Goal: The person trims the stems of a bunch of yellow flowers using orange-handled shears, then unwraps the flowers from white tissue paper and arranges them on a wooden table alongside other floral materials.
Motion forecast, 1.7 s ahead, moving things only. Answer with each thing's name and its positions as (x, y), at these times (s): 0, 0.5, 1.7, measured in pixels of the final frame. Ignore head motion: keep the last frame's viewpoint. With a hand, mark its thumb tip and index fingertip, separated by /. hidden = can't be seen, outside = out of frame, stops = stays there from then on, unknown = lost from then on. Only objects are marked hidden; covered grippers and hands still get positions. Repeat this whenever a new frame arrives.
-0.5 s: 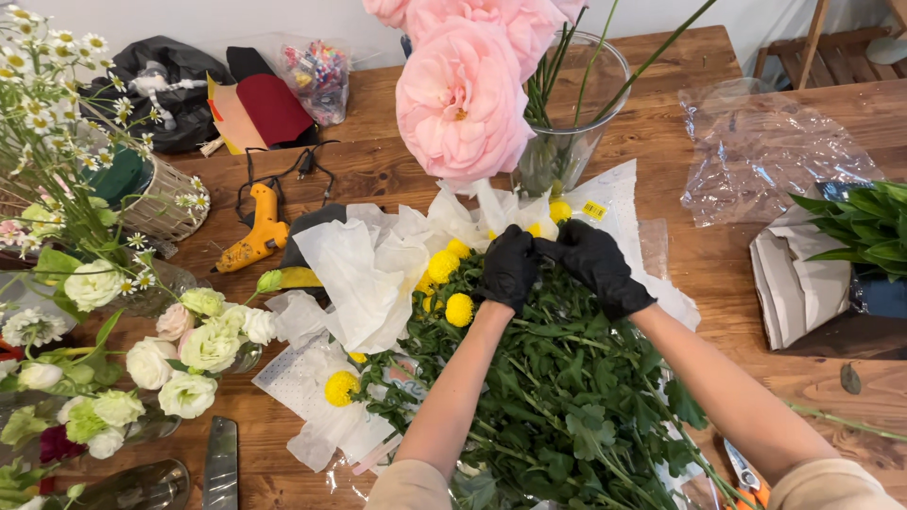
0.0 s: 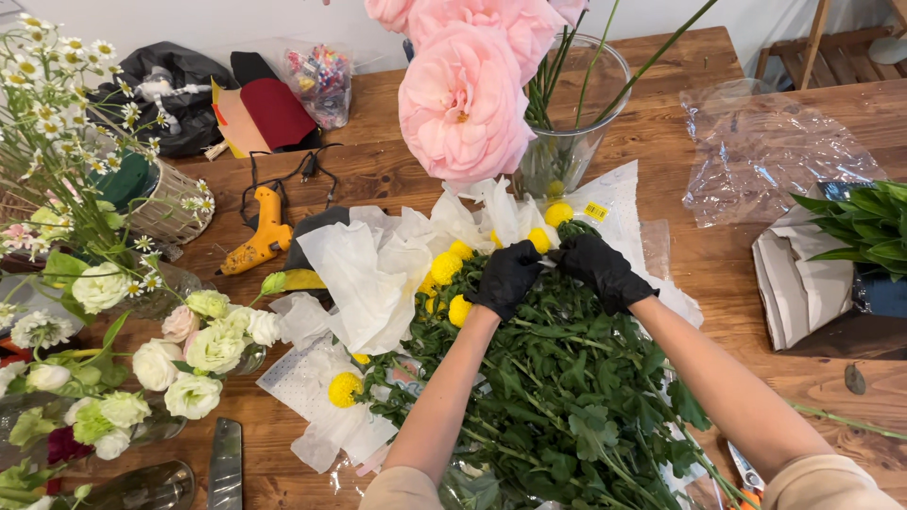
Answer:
left hand: (556, 260)/(550, 249) (562, 247)/(557, 240) (545, 237)/(547, 241)
right hand: (537, 250)/(553, 257) (533, 228)/(549, 232) (532, 252)/(539, 234)

